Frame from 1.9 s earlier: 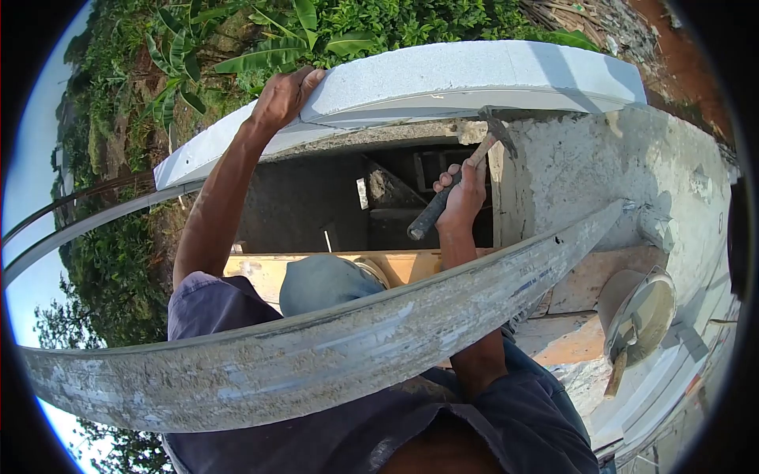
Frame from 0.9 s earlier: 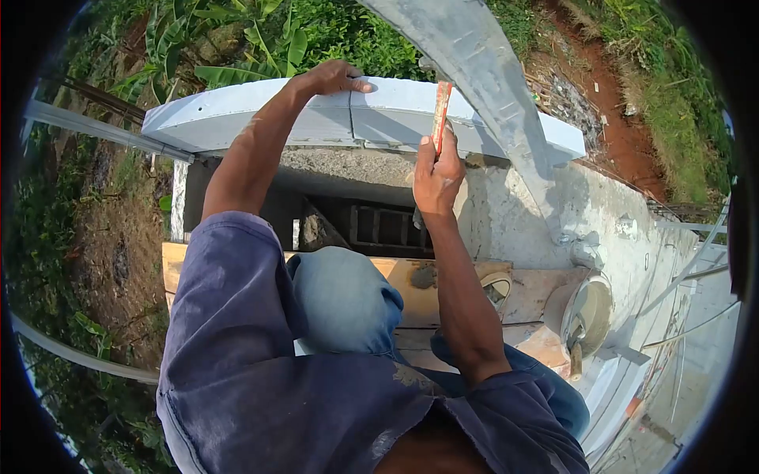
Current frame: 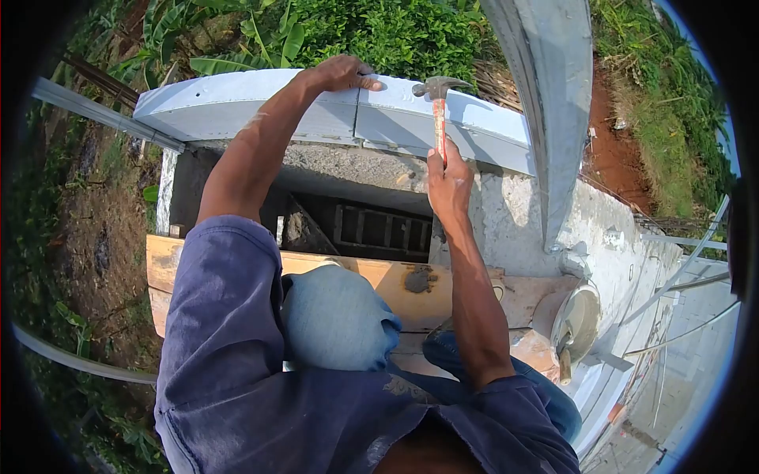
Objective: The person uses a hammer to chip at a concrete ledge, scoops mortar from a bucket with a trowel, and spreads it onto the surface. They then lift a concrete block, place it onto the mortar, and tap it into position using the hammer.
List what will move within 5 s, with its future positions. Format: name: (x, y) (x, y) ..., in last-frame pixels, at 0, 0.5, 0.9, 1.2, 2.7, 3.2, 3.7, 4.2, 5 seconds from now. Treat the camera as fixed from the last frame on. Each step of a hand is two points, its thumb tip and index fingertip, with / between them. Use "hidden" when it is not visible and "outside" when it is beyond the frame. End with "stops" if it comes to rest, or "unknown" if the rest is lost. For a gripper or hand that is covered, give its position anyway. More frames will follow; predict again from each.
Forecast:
claw hammer with orange handle and black grip: (440, 128) (479, 143) (499, 164) (468, 225) (612, 147) (614, 141) (552, 122) (553, 120) (583, 173)
left hand: (381, 91)/(365, 79) (386, 103)/(376, 82) (411, 103)/(398, 80) (432, 116)/(423, 92) (514, 132)/(498, 115) (510, 130)/(495, 112) (502, 131)/(487, 109) (499, 131)/(487, 110) (508, 131)/(493, 112)
right hand: (432, 152)/(436, 137) (464, 152)/(467, 142) (483, 162)/(482, 158) (484, 173)/(486, 172) (616, 164)/(614, 159) (601, 123)/(600, 127) (555, 86)/(556, 91) (560, 85)/(561, 91) (589, 191)/(591, 190)

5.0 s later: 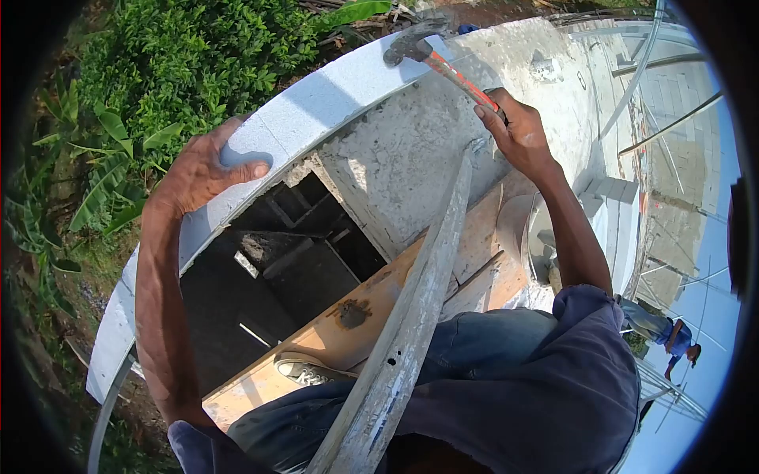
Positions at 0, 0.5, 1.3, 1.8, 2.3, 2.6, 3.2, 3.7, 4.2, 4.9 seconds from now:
claw hammer with orange handle and black grip: (457, 78) (493, 57) (233, 172) (179, 250) (180, 253) (314, 91) (610, 179) (520, 185) (496, 97) (464, 100)
left hand: (269, 175)/(248, 123) (162, 261)/(148, 231) (140, 284)/(135, 267) (141, 284)/(134, 266) (140, 284)/(137, 274) (142, 285)/(136, 256) (85, 294)/(76, 276) (182, 207)/(158, 144) (320, 127)/(296, 108) (323, 124)/(296, 106)
right hand: (485, 108)/(488, 98) (491, 97)/(485, 95) (280, 198)/(270, 174) (225, 240)/(210, 216) (222, 240)/(221, 220) (371, 143)/(366, 133) (618, 188)/(601, 161) (524, 183)/(515, 180) (495, 92)/(486, 94) (466, 101)/(458, 96)

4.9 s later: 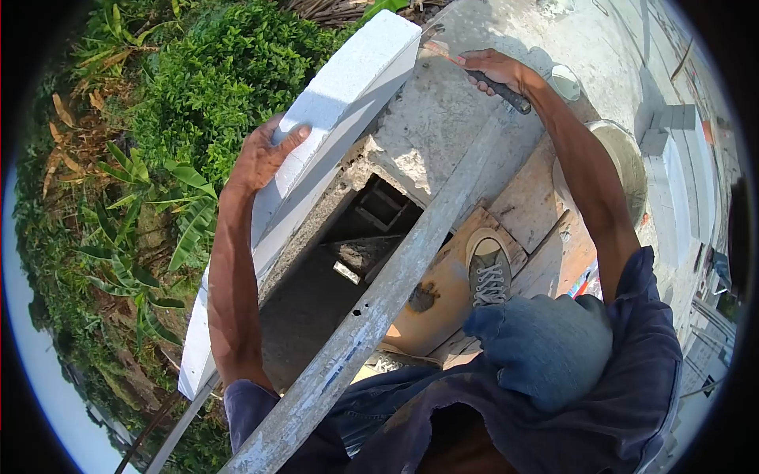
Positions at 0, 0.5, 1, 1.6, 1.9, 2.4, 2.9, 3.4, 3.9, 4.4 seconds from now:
claw hammer with orange handle and black grip: (460, 62) (456, 46) (295, 129) (249, 240) (250, 238) (287, 110) (516, 135) (476, 84) (486, 58) (458, 69)
left hand: (313, 130)/(302, 122) (227, 267)/(219, 255) (208, 307)/(201, 294) (261, 337)/(243, 303) (239, 319)/(222, 288) (203, 267)/(190, 245) (273, 166)/(254, 147) (279, 162)/(262, 150) stops
right hand: (458, 62)/(455, 60) (484, 86)/(480, 56) (349, 147)/(329, 123) (291, 234)/(268, 219) (288, 238)/(268, 223) (345, 138)/(331, 107) (514, 137)/(510, 137) (472, 85)/(472, 93) (478, 51)/(477, 61) (454, 66)/(454, 75)

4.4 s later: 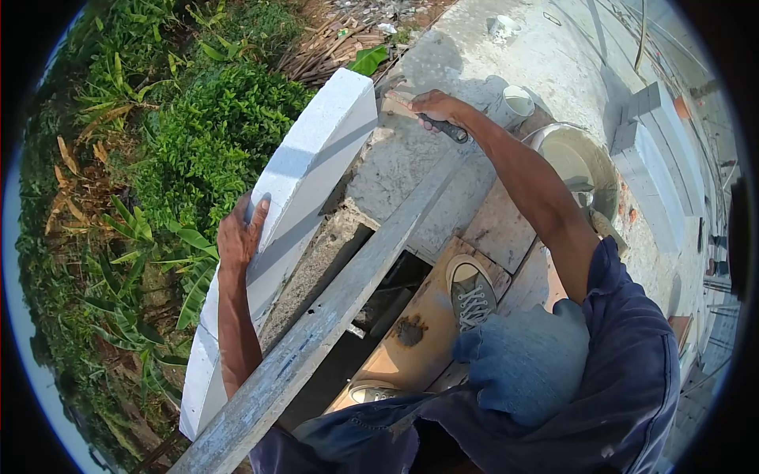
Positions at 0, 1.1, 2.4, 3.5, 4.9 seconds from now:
claw hammer with orange handle and black grip: (412, 110) (246, 170) (461, 89) (242, 225) (435, 78)
left hand: (266, 202)/(250, 194) (210, 325)/(200, 314) (354, 464)/(360, 457) (246, 340)/(212, 325) (247, 318)/(214, 298)
right hand: (406, 108)/(409, 116) (284, 189)/(274, 158) (510, 136)/(502, 111) (276, 219)/(262, 205) (441, 76)/(448, 89)

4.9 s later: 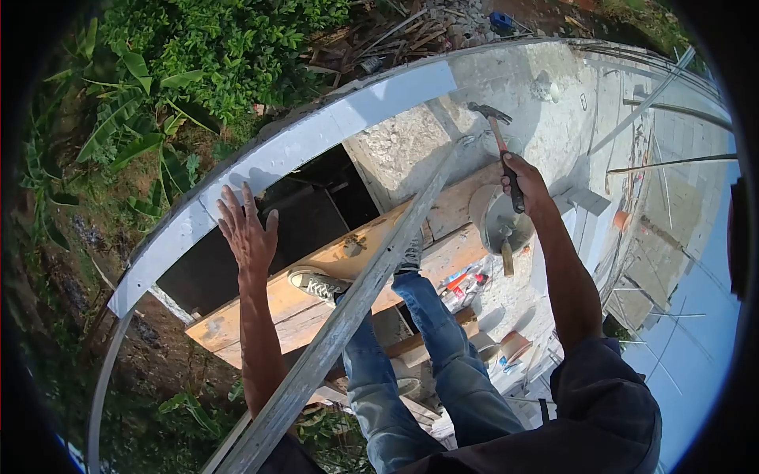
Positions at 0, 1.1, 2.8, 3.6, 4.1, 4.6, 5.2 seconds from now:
claw hammer with orange handle and black grip: (502, 148) (516, 144) hidden (405, 29) (499, 74) (505, 106) (479, 108)
left hand: (269, 214)/(241, 187) (482, 344)/(472, 325) (350, 124)/(278, 110) (338, 122)/(276, 125) (353, 119)/(279, 110) stops
right hand: (506, 155)/(501, 156) (519, 158)/(516, 155) (448, 45)/(436, 37) (428, 32)/(423, 21) (511, 90)/(508, 79) (513, 119)/(506, 118) (494, 120)/(491, 117)

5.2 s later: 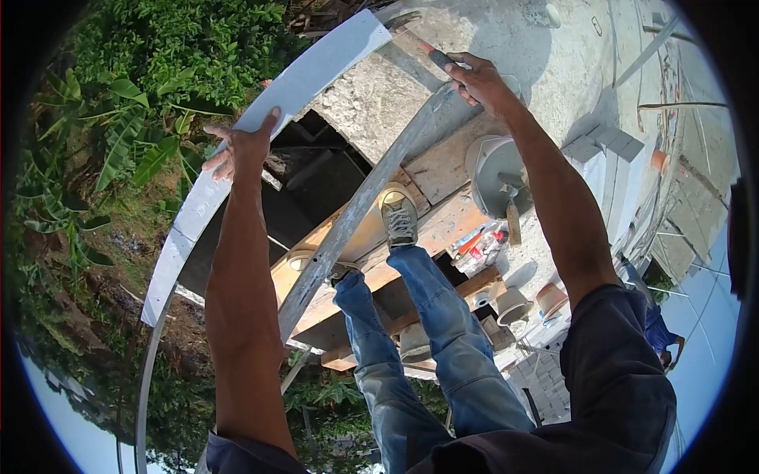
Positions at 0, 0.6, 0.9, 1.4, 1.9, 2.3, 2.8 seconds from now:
claw hammer with orange handle and black grip: (429, 51) (478, 15) (474, 14) (468, 12) (432, 45) (524, 147) (515, 316)
right hand: (451, 63)/(452, 57) (494, 62)/(500, 44) unknown

